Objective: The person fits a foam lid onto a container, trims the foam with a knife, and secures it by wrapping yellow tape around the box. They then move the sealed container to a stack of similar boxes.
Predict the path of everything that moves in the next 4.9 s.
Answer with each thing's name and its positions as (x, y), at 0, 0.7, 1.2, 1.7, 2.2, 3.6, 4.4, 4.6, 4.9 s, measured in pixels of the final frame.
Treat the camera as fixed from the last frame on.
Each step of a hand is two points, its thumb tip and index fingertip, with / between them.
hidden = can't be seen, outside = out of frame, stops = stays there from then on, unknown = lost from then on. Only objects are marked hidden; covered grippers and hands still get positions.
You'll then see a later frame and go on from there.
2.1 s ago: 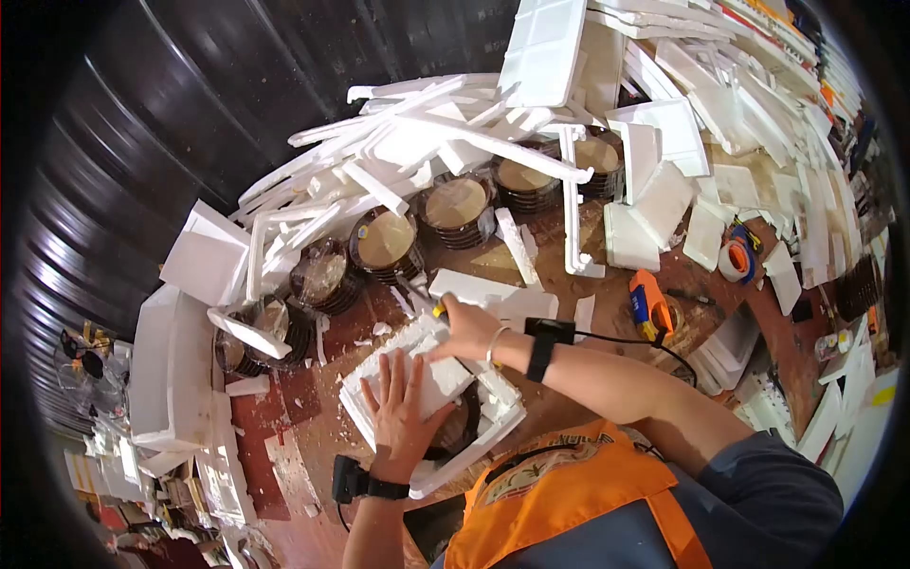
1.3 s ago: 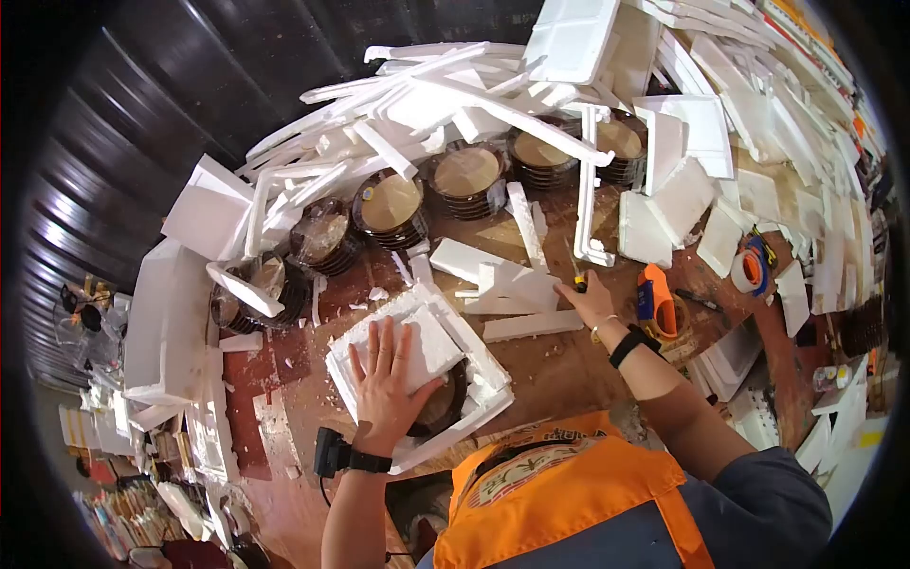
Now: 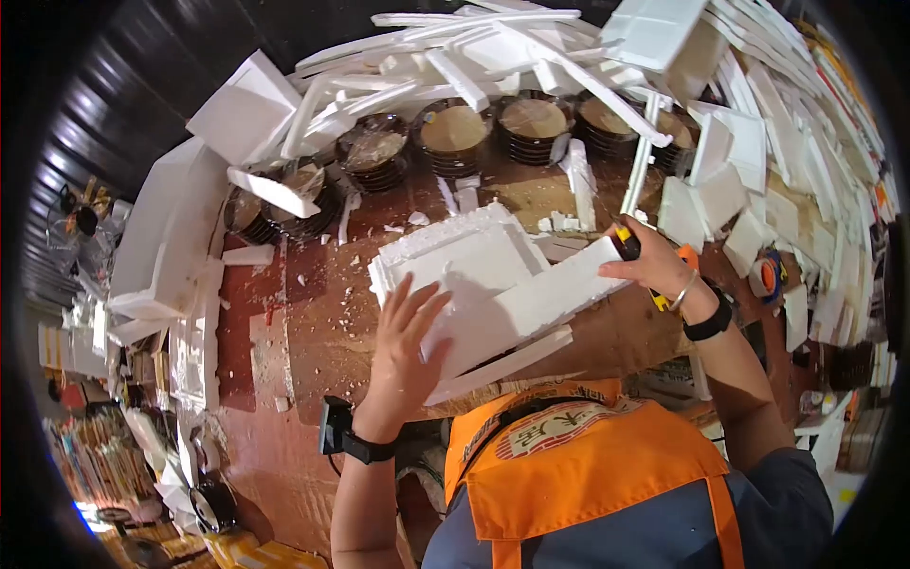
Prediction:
yellow and black knife: (631, 250) (577, 343) (568, 329) (567, 327) (566, 325) (536, 255) (650, 275) (650, 271) (649, 265)
flat rectangular foam strip: (529, 309) (548, 296) (541, 297) (545, 297) (544, 296) (505, 320) (492, 336) stops
left hand: (455, 344)/(455, 294) (520, 345)/(505, 287) (519, 345)/(501, 288) (522, 344)/(503, 288) (521, 344)/(505, 287) (534, 371)/(490, 283) (530, 369)/(517, 298) (531, 366)/(514, 300) (530, 357)/(516, 295)
right hand: (599, 270)/(616, 243) (580, 363)/(582, 295) (568, 350)/(558, 285) (568, 349)/(560, 284) (571, 346)/(564, 280) (520, 308)/(537, 260) (648, 279)/(662, 261) (643, 249)/(650, 226) (550, 217)/(543, 210)

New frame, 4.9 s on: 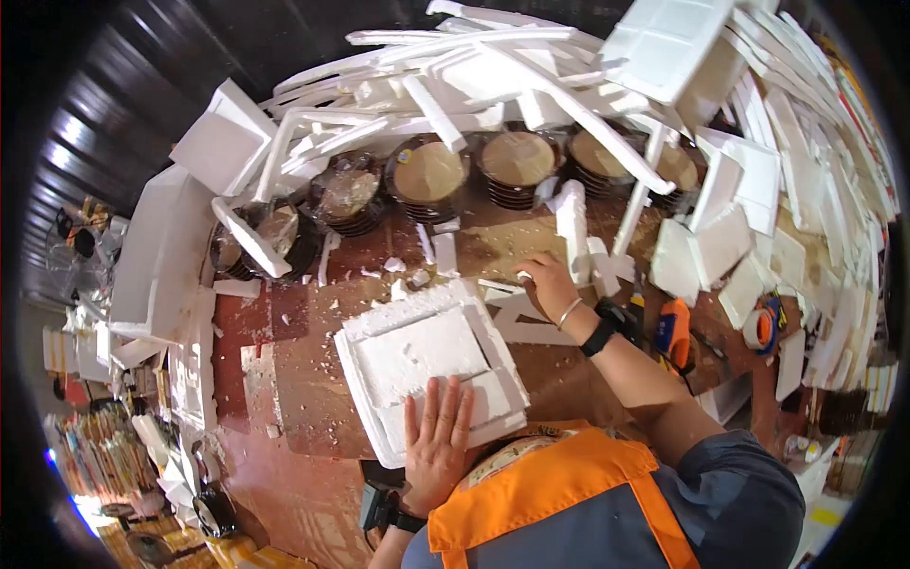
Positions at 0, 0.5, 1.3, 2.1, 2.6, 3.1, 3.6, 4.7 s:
small jagged foam scrap: hidden hidden (349, 426) (371, 424) (359, 414) hidden hidden hidden
left hand: (482, 440)/(468, 388) (463, 433)/(463, 388) (369, 460)/(351, 452) (386, 447)/(376, 443) (388, 447)/(370, 429) (386, 448)/(369, 427) (382, 455)/(377, 430) (386, 448)/(373, 422)
right hand: (525, 278)/(518, 270) (423, 258)/(424, 257) (380, 447)/(375, 427) (399, 422)/(389, 408) (374, 417)/(361, 410) (363, 405)/(364, 402) (428, 389)/(429, 385) (459, 288)/(455, 278)

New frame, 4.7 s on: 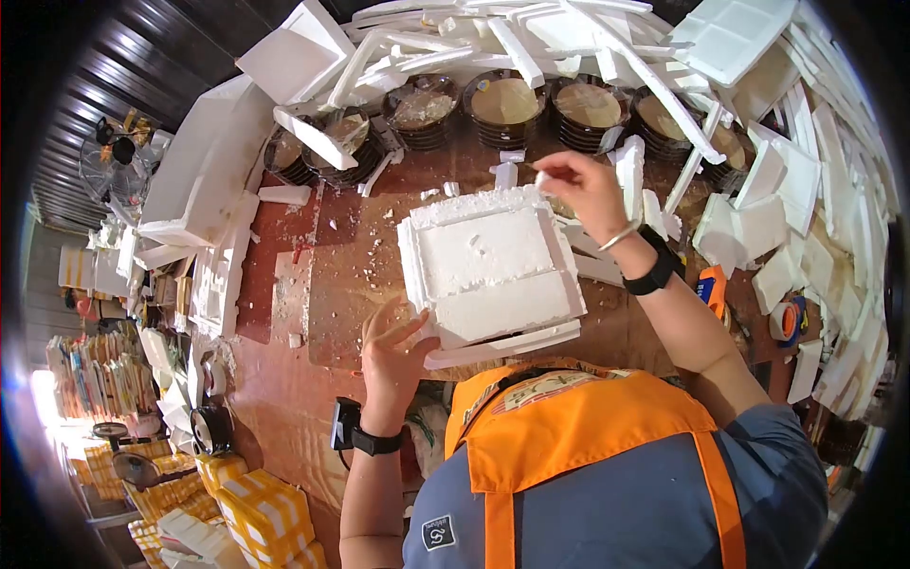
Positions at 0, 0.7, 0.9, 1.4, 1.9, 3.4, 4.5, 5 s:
ridged white foam lid: (789, 176) (789, 176) (789, 176) (789, 176) (789, 176) (805, 184) (501, 271) (489, 275)
left hand: (430, 345)/(424, 313) (512, 329)/(497, 270) (509, 336)/(495, 276) (487, 325)/(485, 293) (502, 327)/(506, 298) (496, 316)/(508, 285) (434, 336)/(412, 306) (422, 334)/(396, 307)
right hand: (541, 183)/(538, 174) (499, 219)/(485, 214) (523, 215)/(507, 202) outside outside (832, 216)/(832, 218) (406, 205)/(416, 203) (410, 202)/(423, 200)

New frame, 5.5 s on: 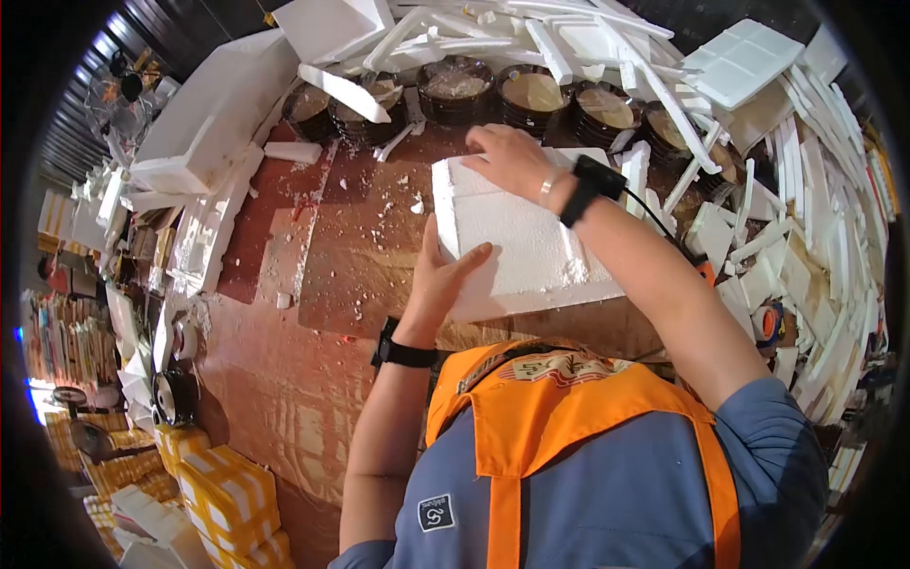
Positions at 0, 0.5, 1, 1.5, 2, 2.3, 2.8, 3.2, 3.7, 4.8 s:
yellow and black knife: (674, 272) (674, 272) (674, 272) (674, 272) (674, 272) (673, 269) (647, 329) (609, 312) (629, 227) (632, 264)
ridged white foam lid: (529, 235) (514, 226) (509, 231) (543, 233) (575, 239) (572, 237) (571, 240) (571, 242) (554, 236) (561, 235)
left hand: (490, 247)/(458, 211) (485, 244)/(455, 205) (469, 240)/(452, 205) (472, 238)/(464, 191) (553, 309)/(572, 222) (552, 307)/(569, 223) unknown
right hand: (473, 159)/(479, 143) (584, 236)/(601, 187) (584, 234)/(600, 191) (583, 233)/(599, 190) (635, 232)/(632, 223) (668, 282)/(679, 271) (635, 335)/(633, 330) (601, 328)/(610, 316) (621, 215)/(633, 168) (622, 239)/(618, 235)

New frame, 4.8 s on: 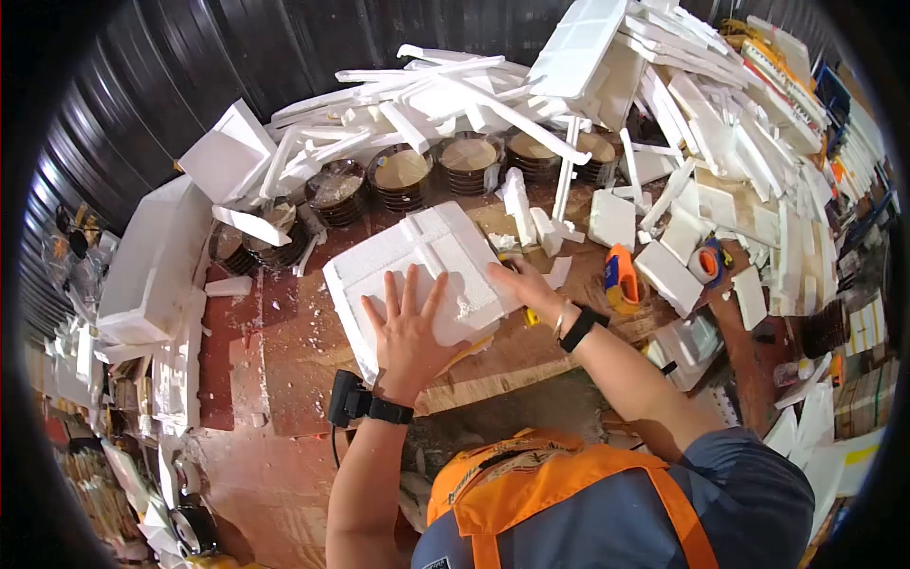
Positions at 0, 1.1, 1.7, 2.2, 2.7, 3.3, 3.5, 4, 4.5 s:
yellow and black knife: (518, 282) (442, 206) (491, 240) (484, 250) (527, 292) (552, 305) (567, 314) stops
ridged white foam lid: (419, 287) (417, 297) (398, 305) (398, 303) (398, 302) (400, 301) (400, 296) (408, 297) (409, 297)
orange and blue yellow-tape dispenser: (621, 279) (621, 279) (621, 279) (621, 279) (621, 279) (621, 279) (621, 279) (626, 278) (499, 235)
left hand: (468, 345)/(446, 273) (462, 316)/(412, 261) (462, 309)/(419, 273) unknown
right hand: (497, 265)/(501, 263) (424, 219)/(443, 222) (483, 240)/(484, 243) (483, 253)/(484, 255) (524, 294)/(524, 296) (554, 312)/(552, 293) (595, 287)/(598, 266) (640, 273)/(635, 251) (520, 249)/(504, 197)

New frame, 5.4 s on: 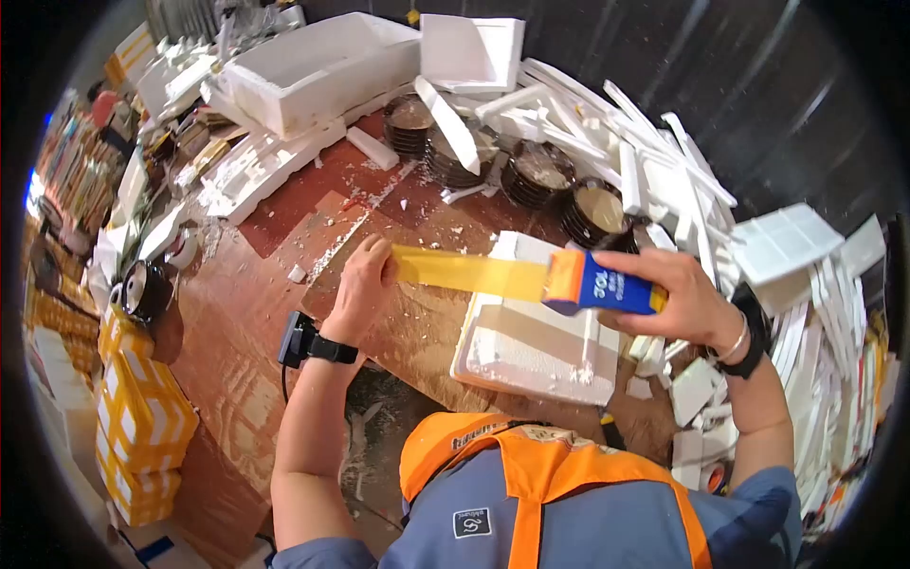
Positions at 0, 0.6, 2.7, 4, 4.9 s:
white foam box: (537, 327) (537, 327) (555, 297) (548, 336) (542, 293)
ridged white foam lid: (537, 320) (537, 320) (555, 289) (549, 325) (533, 276)
orange and blue yellow-tape dispenser: (600, 284) (568, 305) (568, 385) (523, 302) (516, 411)
left hand: (395, 261)/(392, 265) (469, 292)/(461, 292) (589, 360)/(601, 339) (515, 396)/(549, 351) (465, 344)/(475, 266)
right hand: (615, 326)/(596, 263) (583, 331)/(565, 277) (597, 381)/(580, 365) (552, 300)/(542, 297) (554, 397)/(552, 384)

